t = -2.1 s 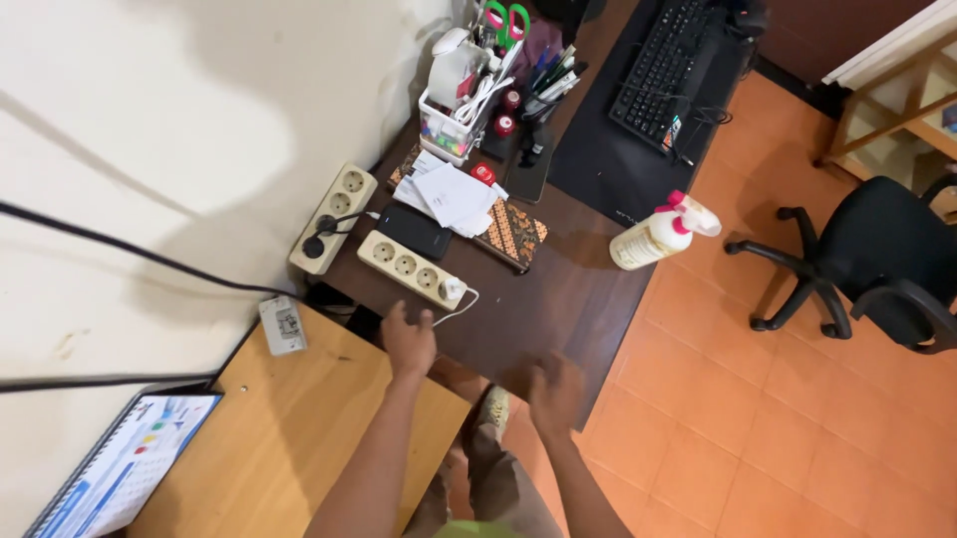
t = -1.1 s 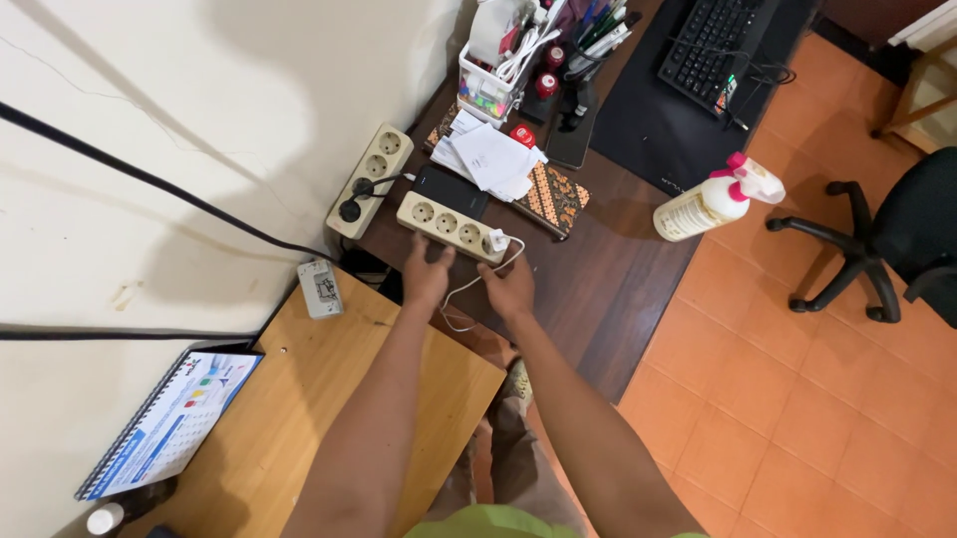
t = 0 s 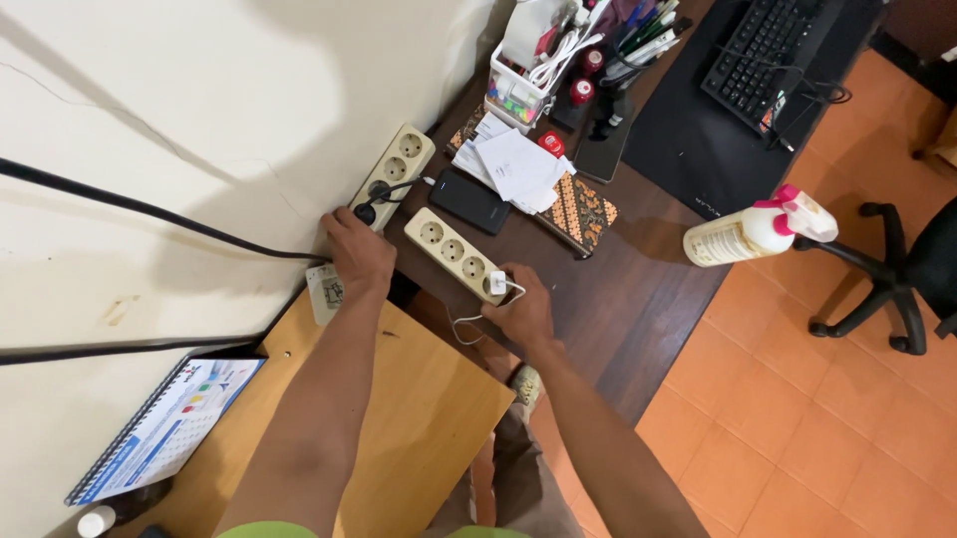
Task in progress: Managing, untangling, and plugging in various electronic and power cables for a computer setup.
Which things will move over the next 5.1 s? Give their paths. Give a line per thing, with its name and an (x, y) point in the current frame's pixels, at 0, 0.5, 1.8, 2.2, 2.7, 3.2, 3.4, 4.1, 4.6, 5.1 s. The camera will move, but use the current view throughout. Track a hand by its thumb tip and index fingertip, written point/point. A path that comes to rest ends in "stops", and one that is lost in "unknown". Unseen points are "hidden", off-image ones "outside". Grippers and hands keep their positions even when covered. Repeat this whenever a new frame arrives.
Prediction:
cream power strip with white charger: (458, 256) (453, 257) (462, 241) (453, 253) (437, 275) (424, 289) (424, 289) (416, 292) (431, 278) (432, 272)
left hand: (379, 232)/(346, 216) (387, 230)/(333, 229) (379, 236)/(338, 223) (377, 236)/(336, 223) (380, 229)/(339, 217) (385, 241)/(339, 224) (381, 245)/(337, 220) (358, 252)/(329, 219) (370, 251)/(345, 213) (364, 249)/(349, 221)
right hand: (486, 306)/(501, 270) (483, 306)/(488, 260) (476, 280)/(493, 254) (474, 293)/(485, 261) (465, 311)/(472, 279) (455, 324)/(458, 285) (453, 326)/(456, 290) (446, 328)/(447, 290) (464, 308)/(465, 271) (468, 293)/(473, 251)

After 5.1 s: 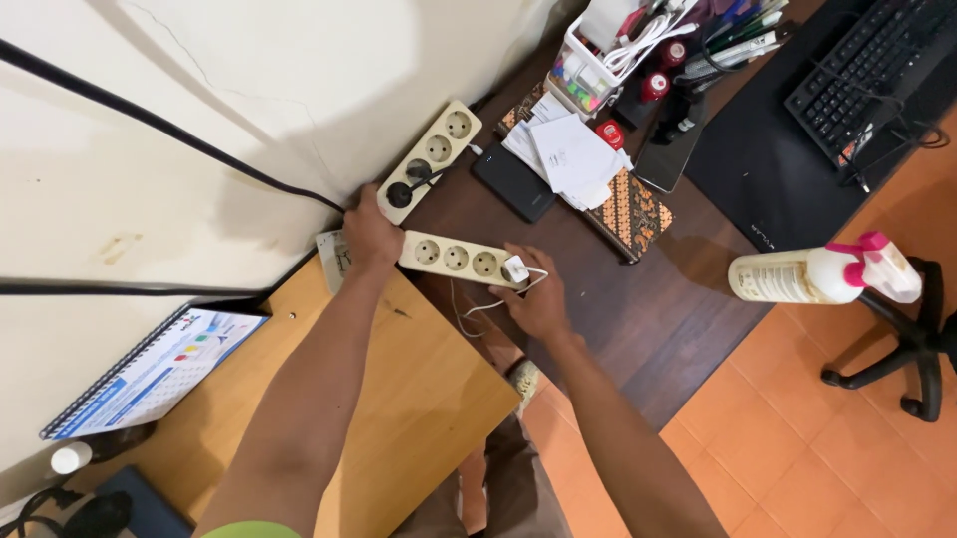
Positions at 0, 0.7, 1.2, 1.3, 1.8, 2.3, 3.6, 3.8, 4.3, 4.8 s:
cream power strip with white charger: (461, 260) (467, 253) (423, 306) (416, 308) (429, 286) (434, 284) stops
left hand: (391, 221)/(380, 189) (407, 226)/(365, 198) (411, 296)/(373, 284) (405, 300)/(372, 287) (410, 287)/(375, 279) (414, 278)/(388, 266) (369, 360)/(319, 342) (348, 310)/(316, 304) (326, 293)/(315, 281) (315, 280)/(305, 269)
right hand: (495, 290)/(508, 246) (500, 284)/(514, 242) (432, 370)/(459, 328) (427, 374)/(452, 332) (447, 341)/(464, 299) (451, 345)/(474, 302) (542, 448)/(551, 427) (538, 448)/(547, 428) (516, 443)/(524, 419) (519, 446)/(523, 425)

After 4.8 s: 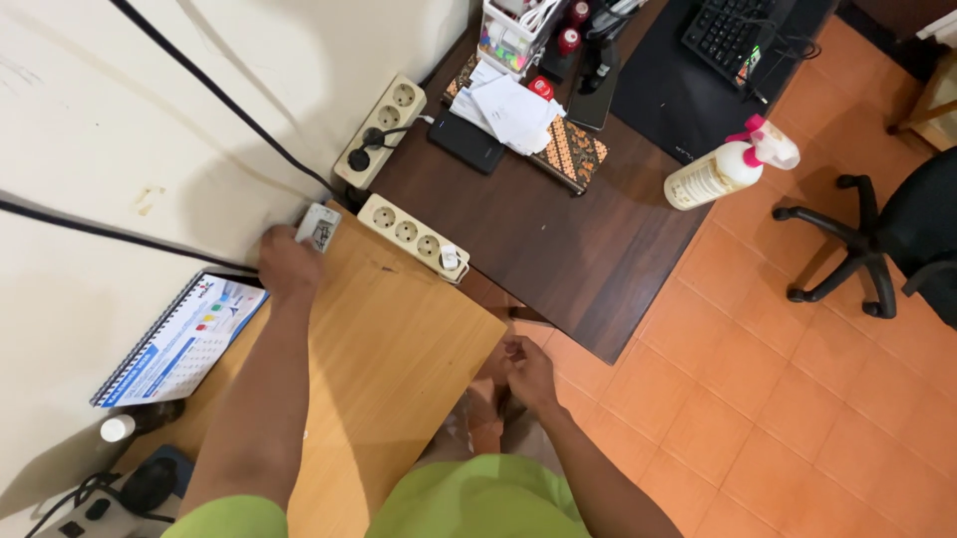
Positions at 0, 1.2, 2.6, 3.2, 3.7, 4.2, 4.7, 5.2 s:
small white device with printed label: (317, 229) (624, 225) (618, 63) (659, 29) stops
left hand: (305, 240)/(295, 233) (658, 234)/(651, 234) (645, 37)/(636, 44) (732, 8)/(710, 19) outside outside outside outside
right hand: (507, 358)/(507, 340) (739, 334)/(729, 330) (783, 124)/(773, 126) (802, 39)/(797, 50) outside outside outside outside

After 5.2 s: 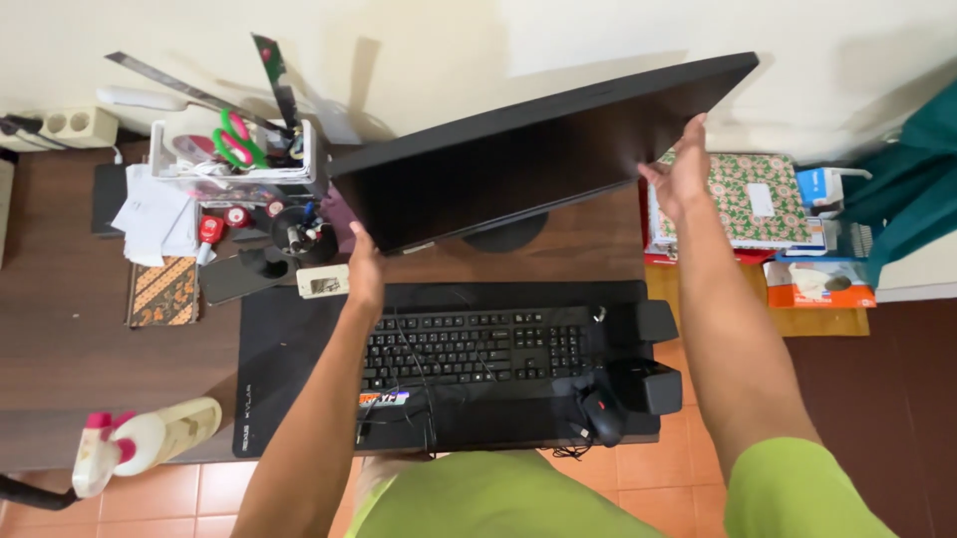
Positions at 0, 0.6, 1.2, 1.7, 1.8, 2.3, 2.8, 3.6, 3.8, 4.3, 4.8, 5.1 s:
black computer monitor: (531, 157) (568, 164) (553, 173) (494, 213) stops
black USB cable: (411, 400) (411, 400) (411, 400) (411, 400) (411, 400) (411, 400) (411, 400) (331, 473) (294, 464) (196, 362) (290, 385) (308, 368)
left hand: (355, 226)/(376, 233) (375, 265)/(389, 251) (404, 301)/(411, 280) (387, 352)/(387, 334) (375, 376)/(371, 359) (320, 464)/(303, 437) (345, 489)/(326, 475) outside outside outside (83, 456)/(133, 408) (147, 480)/(153, 453)
right hand: (703, 114)/(688, 131) (646, 122)/(659, 120) (542, 178)/(530, 172) (507, 339)/(511, 329) (502, 375)/(504, 366) (405, 480)/(419, 476) outside outside outside/(263, 537) (215, 497)/(229, 513) (188, 482)/(178, 469) (170, 465)/(168, 464)

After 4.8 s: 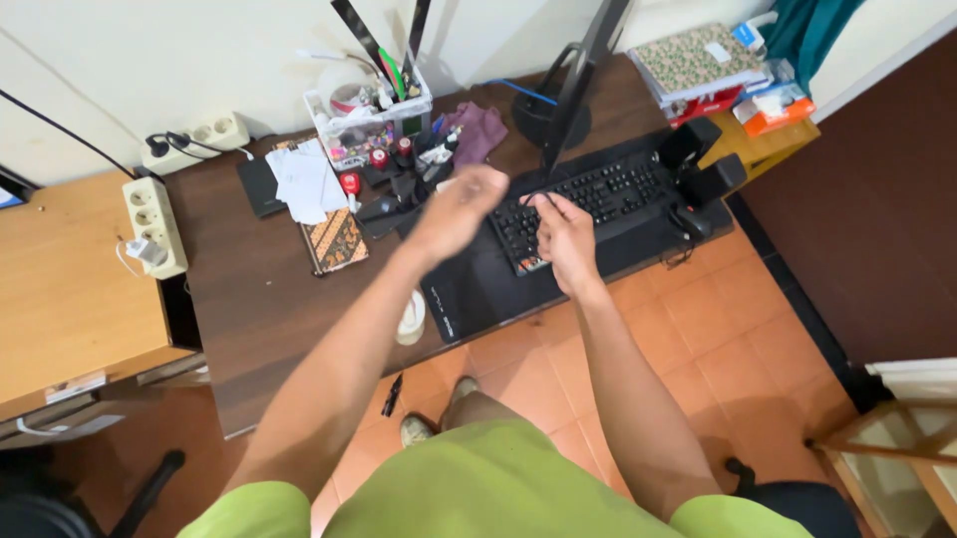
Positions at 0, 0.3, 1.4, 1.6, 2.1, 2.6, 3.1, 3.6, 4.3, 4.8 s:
black USB cable: (523, 199) (543, 166) (453, 129) (467, 101) (422, 107) (350, 131) (375, 129) (437, 130) (443, 78) (473, 93)
left hand: (496, 179)/(489, 171) (538, 182)/(518, 189) (451, 81)/(464, 85) (475, 91)/(474, 96) (316, 72)/(302, 85) (290, 76)/(295, 76) (319, 38)/(310, 4) (404, 77)/(414, 66) (412, 42)/(417, 37) (440, 61)/(448, 61)
right hand: (547, 197)/(532, 200) (565, 146)/(558, 154) (524, 160)/(528, 109) (460, 80)/(459, 52) (478, 118)/(470, 131) (377, 130)/(394, 42) (372, 144)/(379, 152) (424, 147)/(427, 153) (413, 42)/(414, 30) (458, 80)/(462, 77)

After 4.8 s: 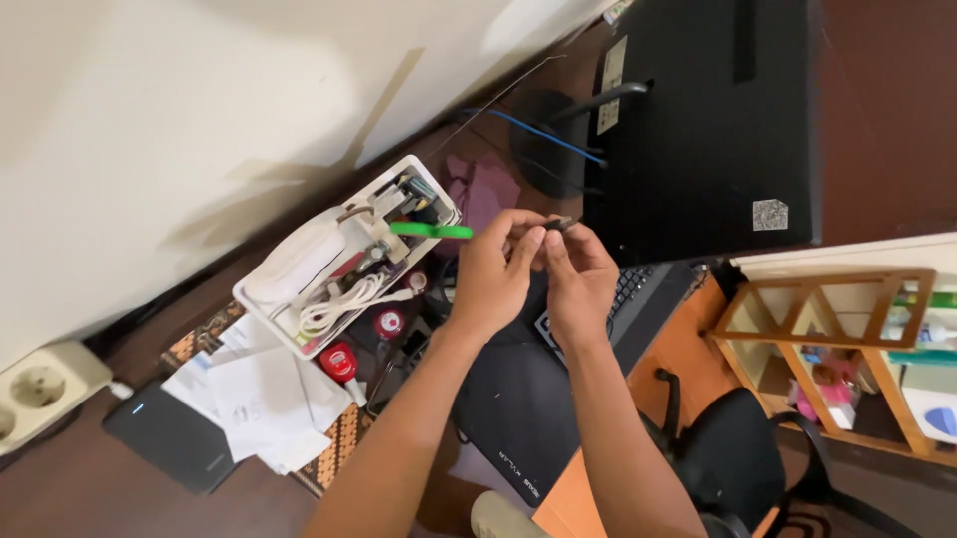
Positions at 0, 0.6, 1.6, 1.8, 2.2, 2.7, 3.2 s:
black USB cable: (550, 227) (536, 219) (531, 219) (529, 220) (546, 229) (572, 258) (565, 261)
left hand: (543, 231)/(548, 222) (525, 219)/(519, 217) (531, 220)/(522, 214) (530, 220)/(521, 214) (544, 227)/(535, 219) (549, 254)/(555, 243) (548, 260)/(561, 251)
right hand: (553, 236)/(553, 225) (540, 229)/(536, 220) (653, 261)/(666, 269) (673, 261)/(685, 269) (667, 269)/(683, 271) (616, 282)/(615, 278) (564, 268)/(569, 253)

